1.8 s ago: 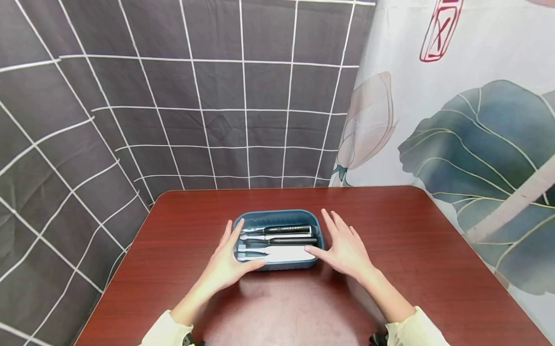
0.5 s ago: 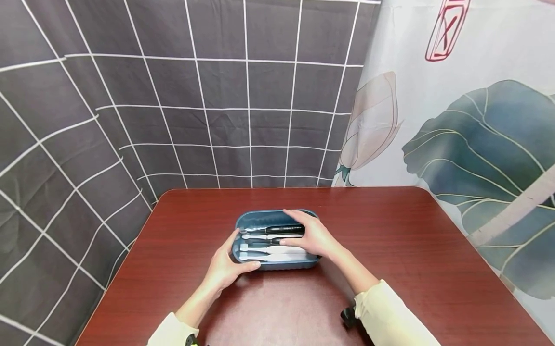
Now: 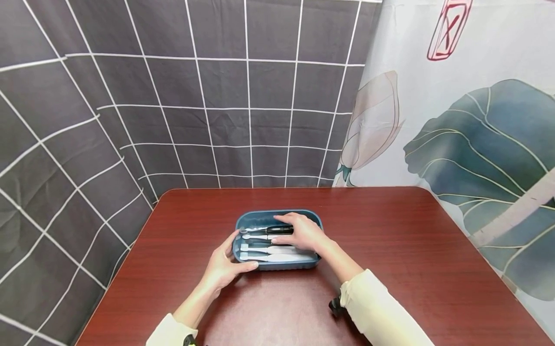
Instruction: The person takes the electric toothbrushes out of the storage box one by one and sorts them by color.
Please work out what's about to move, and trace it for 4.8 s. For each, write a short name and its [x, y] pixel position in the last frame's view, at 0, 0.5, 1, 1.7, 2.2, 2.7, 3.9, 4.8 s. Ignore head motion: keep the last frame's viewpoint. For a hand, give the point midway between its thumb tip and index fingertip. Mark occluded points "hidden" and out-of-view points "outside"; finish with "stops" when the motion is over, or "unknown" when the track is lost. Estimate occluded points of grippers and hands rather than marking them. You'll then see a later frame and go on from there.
black electric toothbrush: [278, 230] [278, 230] [278, 229] [277, 229] [278, 221] [277, 218] [309, 193] [333, 190]
right hand: [276, 230] [274, 231] [274, 232] [275, 230] [277, 222] [277, 219] [308, 194] [334, 190]

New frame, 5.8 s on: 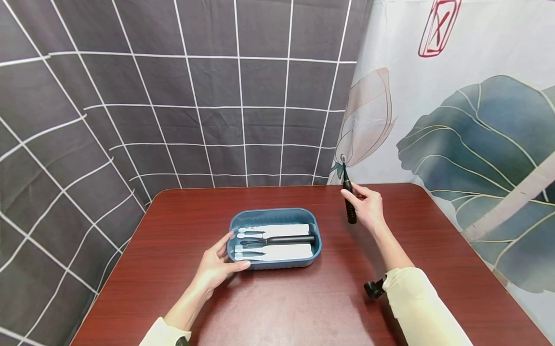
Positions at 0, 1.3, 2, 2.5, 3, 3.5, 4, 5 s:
right hand: [349, 187] [355, 193] [354, 193] [353, 194] [353, 194] [364, 191] [347, 204] [285, 227]

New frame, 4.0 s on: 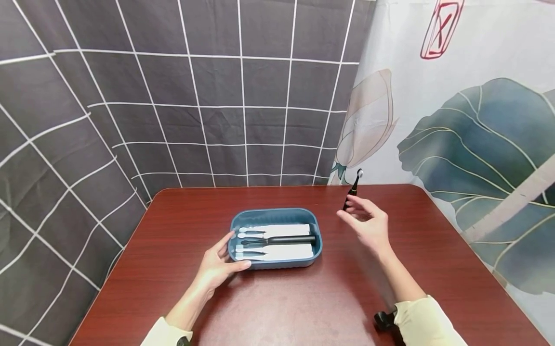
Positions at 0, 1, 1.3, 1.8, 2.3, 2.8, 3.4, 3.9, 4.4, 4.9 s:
black electric toothbrush: [278, 240] [278, 240] [278, 240] [278, 240] [278, 240] [277, 241] [276, 242] [276, 237] [277, 227] [281, 217]
right hand: [348, 204] [287, 227] [280, 231] [273, 236] [267, 244] [268, 246] [270, 247] [269, 240] [270, 229] [274, 220]

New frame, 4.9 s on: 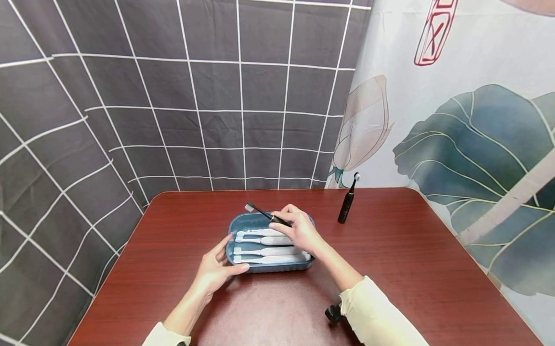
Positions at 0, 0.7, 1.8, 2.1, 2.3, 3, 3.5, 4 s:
black electric toothbrush: [279, 220] [293, 209] [329, 200] [335, 200] [342, 200] [363, 200] [372, 201] [374, 203]
right hand: [272, 223] [287, 209] [327, 195] [334, 195] [341, 195] [364, 194] [373, 194] [377, 196]

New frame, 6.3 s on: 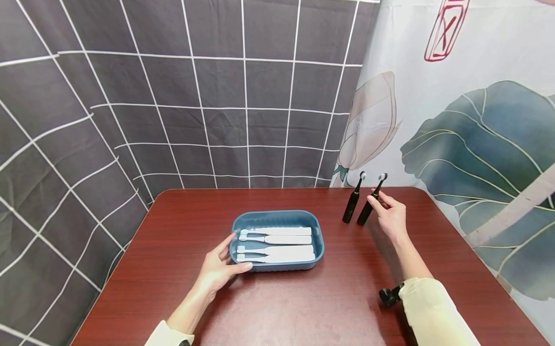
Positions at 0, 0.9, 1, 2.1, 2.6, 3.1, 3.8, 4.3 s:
right hand: [375, 194] [371, 193] [371, 193] [383, 196] [343, 202] [304, 213] [276, 232] [269, 241]

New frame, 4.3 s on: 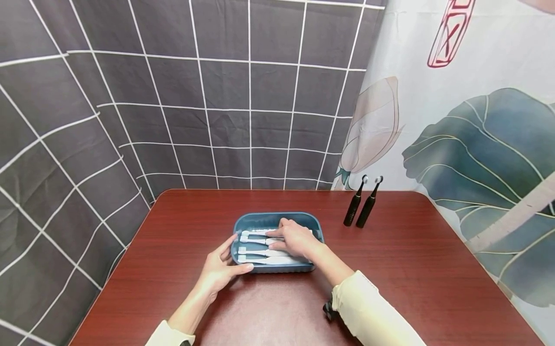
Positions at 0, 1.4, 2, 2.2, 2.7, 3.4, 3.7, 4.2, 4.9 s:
white electric toothbrush: [275, 241] [276, 235] [274, 228] [276, 227] [297, 218] [354, 215] [373, 219] [399, 219] [413, 224]
right hand: [270, 242] [271, 237] [271, 227] [272, 225] [293, 215] [354, 215] [376, 217] [404, 214] [419, 219]

